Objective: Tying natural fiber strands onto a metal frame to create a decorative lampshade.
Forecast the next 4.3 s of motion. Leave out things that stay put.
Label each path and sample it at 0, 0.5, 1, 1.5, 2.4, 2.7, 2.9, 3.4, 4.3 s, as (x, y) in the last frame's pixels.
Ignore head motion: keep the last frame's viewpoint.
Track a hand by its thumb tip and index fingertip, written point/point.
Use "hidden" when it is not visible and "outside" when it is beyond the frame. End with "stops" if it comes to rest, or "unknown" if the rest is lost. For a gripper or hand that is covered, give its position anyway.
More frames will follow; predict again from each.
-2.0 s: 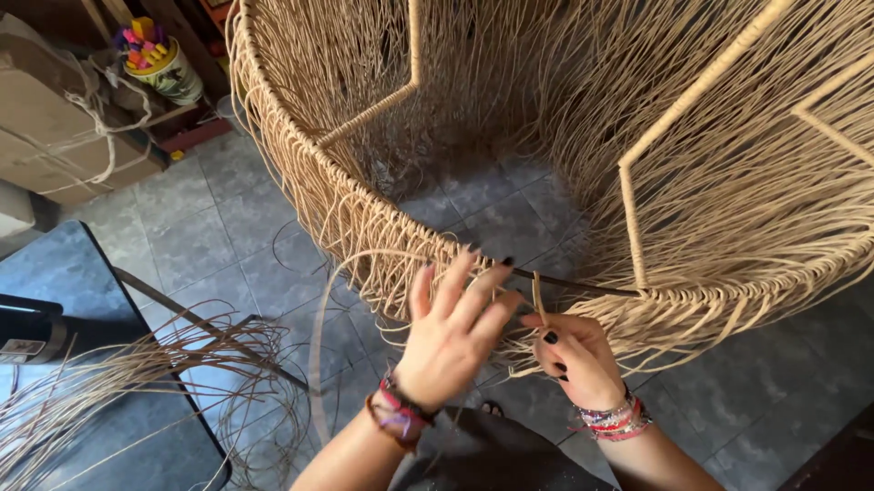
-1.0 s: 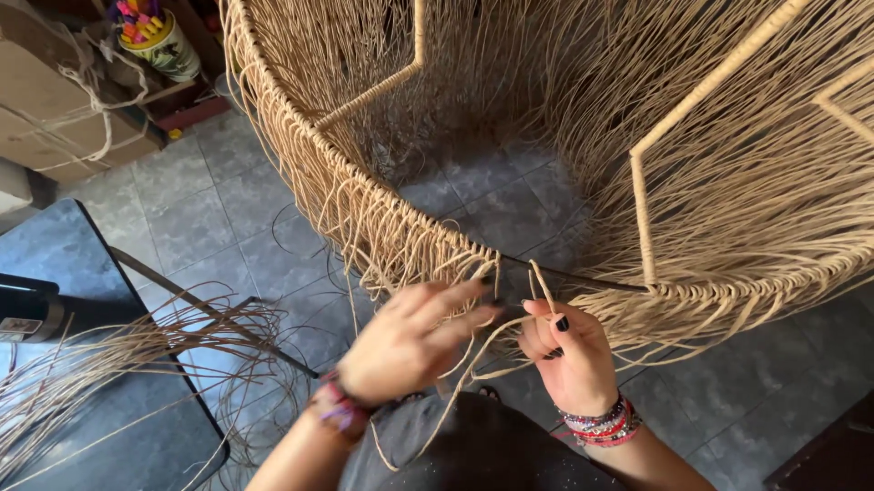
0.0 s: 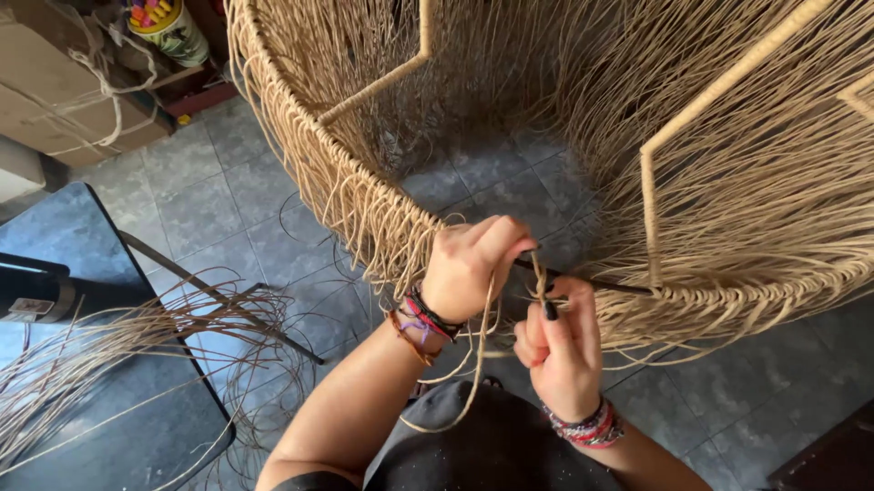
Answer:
tan fiber strand: (538, 280) (530, 269) (523, 256) (521, 251) (483, 277) (476, 284) (480, 280) (483, 261) hidden
left hand: (530, 243)/(519, 243) (520, 205)/(513, 220) (514, 181)/(504, 201) (512, 167)/(501, 186) (435, 303)/(463, 271) (435, 306)/(444, 334) (457, 294)/(464, 327) (480, 325)/(497, 266) (106, 472)/(100, 453)
right hand: (550, 312)/(545, 300) (537, 320)/(531, 311) (532, 311)/(525, 299) (534, 308)/(528, 295) (532, 288)/(534, 261) (518, 259)/(519, 251) (517, 256)/(519, 250) (531, 250)/(487, 225) (188, 458)/(150, 457)

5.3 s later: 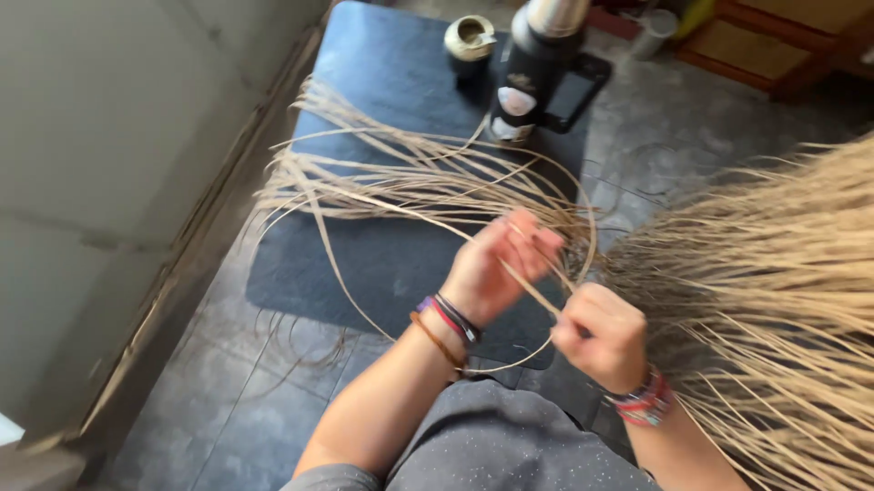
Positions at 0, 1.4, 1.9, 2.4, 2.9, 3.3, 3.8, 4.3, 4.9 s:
tan fiber strand: (526, 284) (627, 247) (704, 299) (696, 385) outside outside outside outside outside
left hand: (504, 212)/(537, 217) (680, 290)/(678, 319) (756, 350)/(752, 371) outside outside outside outside outside outside
right hand: (554, 310)/(567, 334) (673, 347)/(656, 341) (707, 382)/(681, 378) (836, 451)/(791, 410) outside outside outside outside outside

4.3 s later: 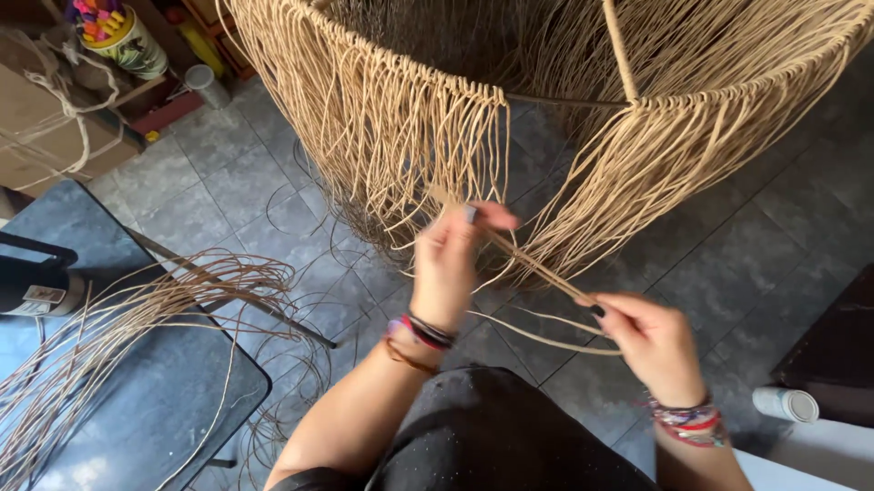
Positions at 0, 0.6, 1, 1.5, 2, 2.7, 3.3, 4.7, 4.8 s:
tan fiber strand: (546, 273) (575, 273) (583, 302) (572, 293) (564, 284) (540, 265) (524, 249) (565, 135) (566, 144)
left hand: (471, 211)/(506, 221) (500, 276)/(515, 278) (563, 303)/(555, 303) (544, 295)/(538, 296) (528, 291)/(532, 292) (477, 275)/(476, 269) (488, 249)/(488, 245) (542, 176)/(548, 179) (562, 196)/(562, 200)
right hand: (603, 316)/(584, 299) (651, 301)/(626, 296) (603, 301)/(595, 300) (599, 292)/(590, 290) (596, 285)/(586, 287) (605, 262)/(595, 263) (569, 259)/(546, 243) (580, 168)/(572, 144) (581, 172)/(555, 173)

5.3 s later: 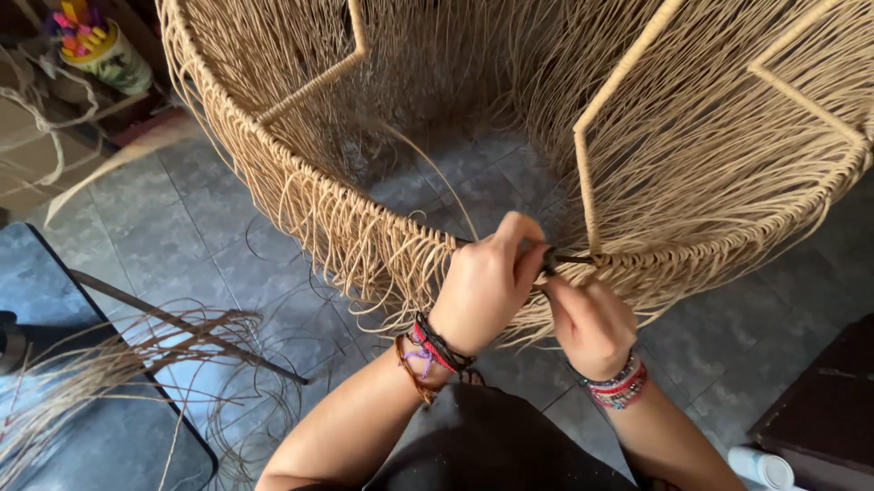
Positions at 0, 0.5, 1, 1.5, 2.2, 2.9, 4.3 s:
tan fiber strand: (546, 270) (528, 275) (514, 250) (507, 248) (514, 277) (505, 279) (505, 266)
left hand: (538, 254)/(536, 240) (445, 291)/(443, 286) (360, 244)/(368, 224) (411, 241)/(432, 222) (465, 265)/(480, 262) (451, 275)/(460, 273) (496, 233)/(491, 236)
right hand: (548, 280)/(550, 279) (540, 301)/(527, 309) (531, 302)/(520, 294) (523, 302)/(516, 288) (510, 304)/(500, 295) (508, 304)/(494, 301) (511, 292)/(511, 283)

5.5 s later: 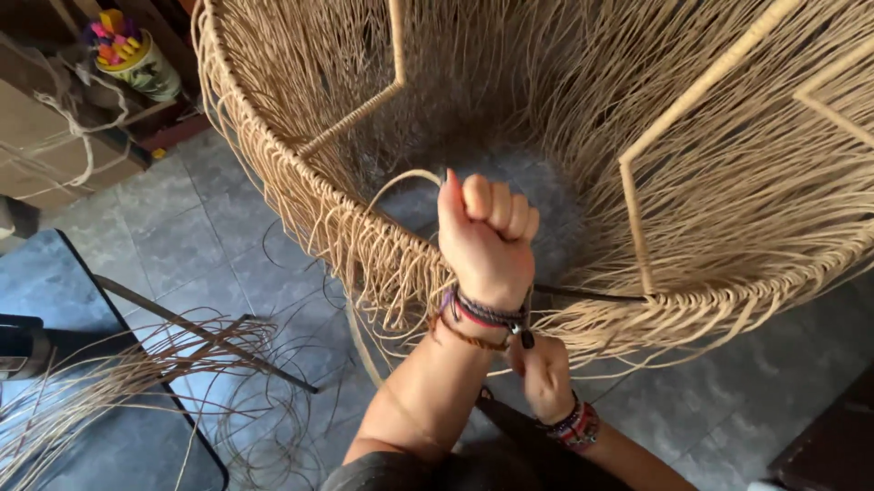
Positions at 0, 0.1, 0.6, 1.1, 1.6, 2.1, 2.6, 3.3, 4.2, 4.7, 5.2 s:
tan fiber strand: (527, 300) (524, 294) (514, 301) (491, 300) (472, 290) hidden hidden hidden hidden hidden hidden
tan fiber strand: (191, 436) (191, 436) (191, 436) (191, 436) (191, 436) (191, 436) (191, 436) outside outside (116, 437) (354, 438)
left hand: (453, 175)/(475, 228) (448, 221)/(479, 269) (456, 337)/(466, 377) (508, 364)/(515, 373) (436, 364)/(460, 350) (357, 438)/(361, 411) outside/(161, 472) outside (131, 472)/(136, 426) (178, 430)/(201, 441) (435, 475)/(434, 466)
right hand: (523, 340)/(528, 374) (523, 331)/(523, 368) (549, 348)/(541, 342) (518, 280)/(534, 275) (510, 298)/(511, 262) (395, 409)/(354, 407) (261, 444)/(217, 441) (88, 464)/(87, 463) (126, 440)/(112, 435) (323, 429)/(322, 440) (407, 428)/(385, 414)

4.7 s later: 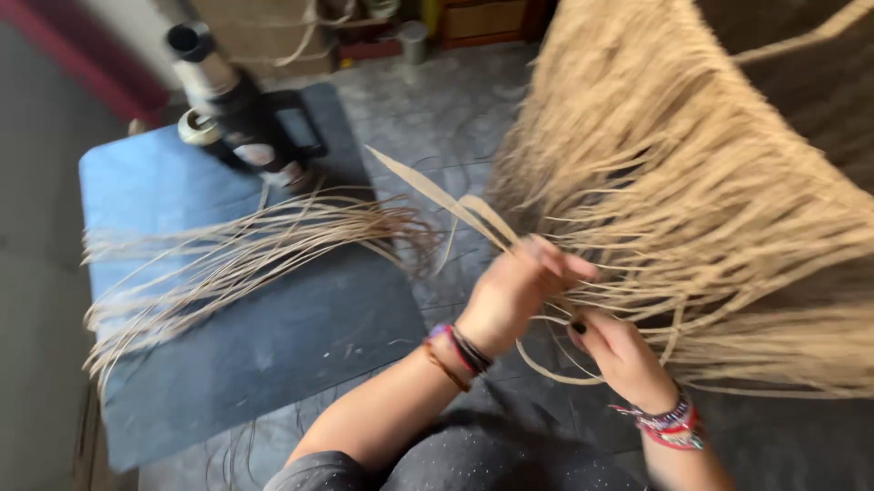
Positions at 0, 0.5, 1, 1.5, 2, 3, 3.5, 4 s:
tan fiber strand: (512, 243) (629, 310) (696, 352) (667, 347) (711, 365) (704, 410) (697, 392) (709, 396)
left hand: (549, 260)/(561, 277) (683, 404)/(680, 397) (763, 464)/(751, 461) (768, 404)/(782, 419) (736, 462)/(736, 452) (815, 373)/(822, 368) outside (843, 412)/outside
right hand: (582, 325)/(570, 335) (714, 346)/(682, 328) (810, 389)/(768, 365) outside/(840, 402) (867, 406)/(818, 379) (843, 447)/(811, 428) (834, 445)/(811, 480) (852, 453)/(837, 442)

